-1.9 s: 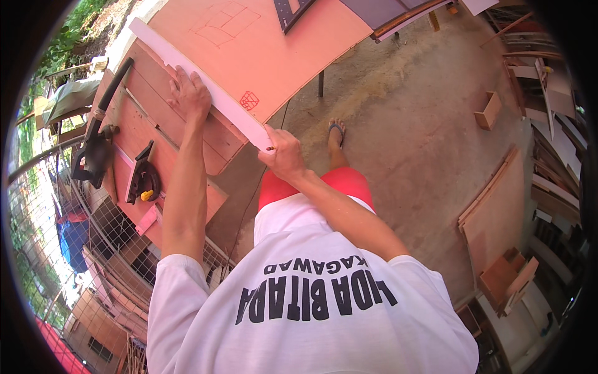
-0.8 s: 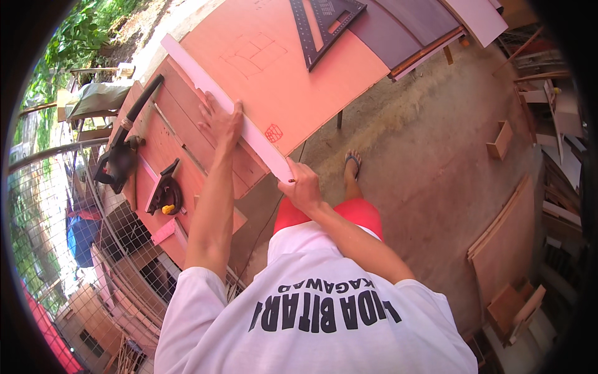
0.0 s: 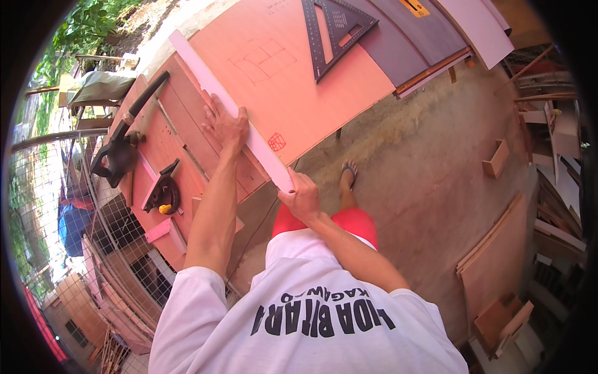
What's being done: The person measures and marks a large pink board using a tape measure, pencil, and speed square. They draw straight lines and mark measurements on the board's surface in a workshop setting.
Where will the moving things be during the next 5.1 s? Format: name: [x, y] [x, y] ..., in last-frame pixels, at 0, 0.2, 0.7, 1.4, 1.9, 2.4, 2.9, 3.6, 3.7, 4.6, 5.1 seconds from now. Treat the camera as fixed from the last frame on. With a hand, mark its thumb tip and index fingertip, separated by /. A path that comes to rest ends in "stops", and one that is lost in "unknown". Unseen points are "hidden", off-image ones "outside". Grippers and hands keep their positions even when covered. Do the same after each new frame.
long pale pink wooden strip: [235, 116] [232, 113] [234, 112] [229, 112] [229, 112] [238, 115] [233, 110] [230, 111] [229, 108] stops
orange pencil: [292, 192] [290, 191] [357, 170] [444, 179] [427, 143] [349, 140] [292, 134] [244, 53] [218, 37] [202, 38] [202, 39]
left hand: [242, 108]/[210, 96] [242, 109]/[210, 96] [244, 108]/[212, 96] [241, 178]/[220, 179] [239, 169]/[226, 169] [209, 81]/[200, 77] [201, 77]/[195, 69] [201, 82]/[194, 73] [201, 80]/[195, 72] [213, 77]/[195, 73] [213, 76]/[195, 74]
right hand: [283, 189]/[289, 167] [280, 189]/[288, 167] [344, 171]/[357, 159] [441, 181]/[439, 178] [418, 142]/[417, 148] [338, 143]/[339, 149] [279, 140]/[280, 135] [234, 52]/[228, 56] [212, 38]/[207, 41] [196, 38]/[194, 42] [196, 40]/[193, 43]

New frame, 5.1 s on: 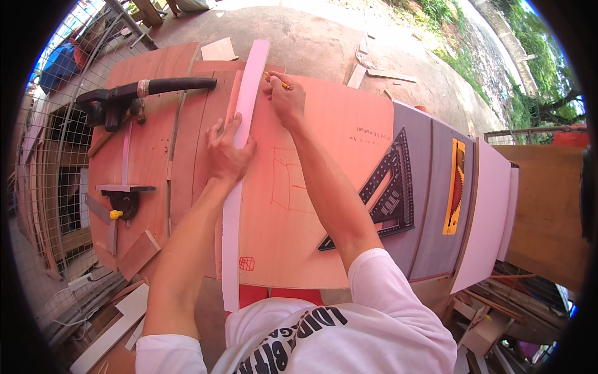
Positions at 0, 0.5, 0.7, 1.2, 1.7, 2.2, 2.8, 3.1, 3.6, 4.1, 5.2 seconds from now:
long pale pink wooden strip: [236, 176] [233, 185] [235, 179] [231, 170] [227, 188] [221, 182] [204, 179] [202, 188] [204, 171] stops
orange pencil: [278, 81] [318, 107] [340, 234] [367, 337] [379, 300] [407, 282] [385, 290] [365, 297] [350, 325] [374, 328] [335, 331]
left hand: [249, 138]/[237, 115] [246, 131]/[238, 113] [240, 126]/[237, 111] [233, 116]/[224, 104] [198, 230]/[177, 220] [227, 271]/[205, 267] [188, 270]/[167, 274] [165, 277]/[149, 279] [186, 265]/[170, 257] [294, 310]/[288, 296] outside
right hand: [273, 78]/[268, 74] [328, 98]/[308, 99] [371, 201]/[348, 227] [375, 325]/[363, 333] [377, 301]/[376, 295] [402, 285]/[403, 279] [381, 291]/[380, 285] [362, 298]/[361, 295] [346, 330]/[350, 331] [367, 329]/[363, 330] [334, 339]/[338, 333]

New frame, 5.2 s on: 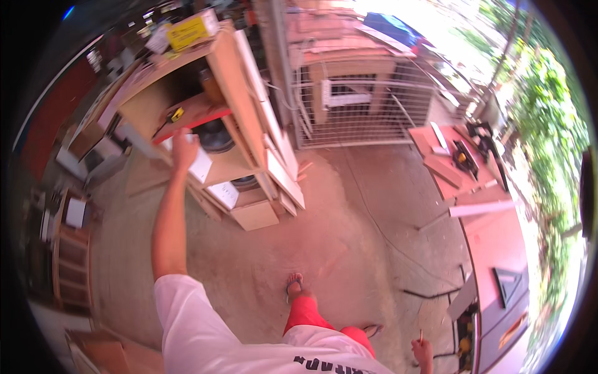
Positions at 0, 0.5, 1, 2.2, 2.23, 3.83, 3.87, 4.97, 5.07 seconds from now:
orange pencil: [421, 338] [354, 355] [346, 348] [260, 352] [267, 358] outside hidden outside outside
yellow and black tape measure: [176, 115] [226, 215] [327, 343] [191, 353] [194, 355] outside outside outside outside
right hand: [413, 344]/[413, 346] [350, 360]/[350, 361] [326, 354]/[343, 353] [235, 353]/[251, 361] [241, 357]/[258, 366] outside outside outside outside

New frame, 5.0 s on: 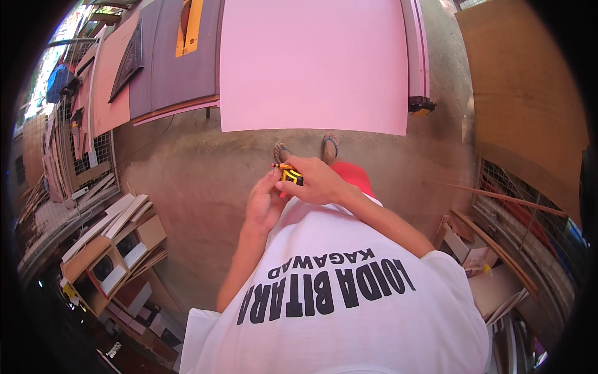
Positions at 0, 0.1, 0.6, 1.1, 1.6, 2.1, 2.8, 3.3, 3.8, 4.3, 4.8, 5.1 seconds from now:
orange pencil: [283, 166] [288, 169] [315, 174] [388, 188] [400, 145] [387, 121] [451, 172] [395, 92] [407, 90] [415, 126] [408, 122] [407, 123]
yellow and black tape measure: [292, 178] [296, 179] [320, 183] [395, 199] [375, 155] [318, 104] [364, 124] [379, 78] [389, 104] [399, 136] [393, 132] [390, 131]
left hand: [272, 171]/[285, 168] [278, 172]/[286, 169] [298, 187]/[293, 184] [386, 135]/[390, 116] [375, 178]/[379, 137] [325, 113]/[326, 96] [371, 131]/[360, 132] [372, 50]/[382, 63] outside/[381, 13] outside outside outside
right hand: [282, 187]/[287, 172] [282, 188]/[287, 172] [320, 192]/[317, 180] [379, 192]/[377, 192] [395, 137]/[386, 134] [367, 99]/[361, 95] [445, 143]/[439, 141] [380, 99]/[402, 85] [399, 92]/[389, 78] [407, 128]/[400, 121] [400, 123]/[392, 119] [400, 123]/[392, 118]

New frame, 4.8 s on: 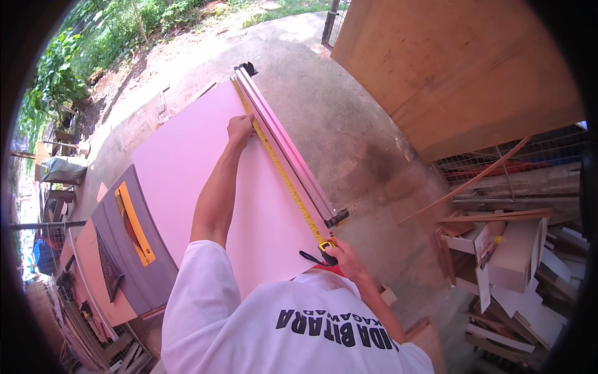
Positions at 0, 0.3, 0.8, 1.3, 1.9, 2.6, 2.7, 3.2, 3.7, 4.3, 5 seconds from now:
orange pencil: [334, 239] [333, 240] [332, 257] [341, 259] [374, 211] [352, 212] [349, 215] [324, 228] [321, 231] stops
yellow and black tape measure: [329, 252] [327, 251] [325, 265] [334, 266] [346, 266] [347, 267] [347, 267] [347, 265] [339, 271] stops
left hand: [251, 113]/[253, 120] [248, 114]/[250, 120] [285, 196]/[283, 206] [324, 257]/[331, 256] [331, 252]/[335, 256] [331, 257]/[334, 256] [332, 255]/[335, 254] stops
right hand: [327, 247]/[321, 245] [327, 247]/[321, 243] [324, 264]/[320, 260] [336, 271]/[339, 269] [367, 219]/[371, 230] [345, 228]/[348, 230] [348, 231]/[346, 232] [331, 240]/[329, 239] [325, 244]/[324, 241] stops

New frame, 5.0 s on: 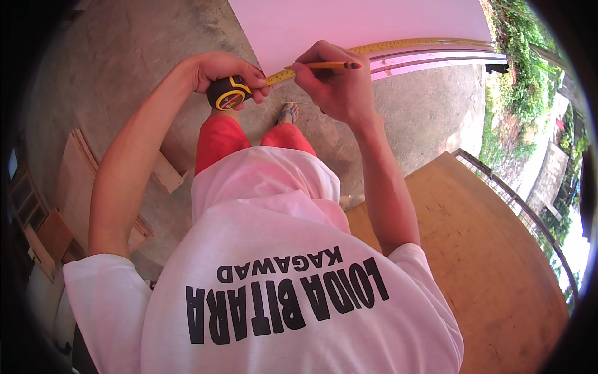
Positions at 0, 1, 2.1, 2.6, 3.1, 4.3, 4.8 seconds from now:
orange pencil: [323, 65] [324, 82] [303, 80] stops
yellow and black tape measure: [229, 93] [245, 114] stops
right hand: [299, 67]/[306, 69] [303, 83]/[303, 79] [289, 82]/[293, 82] stops

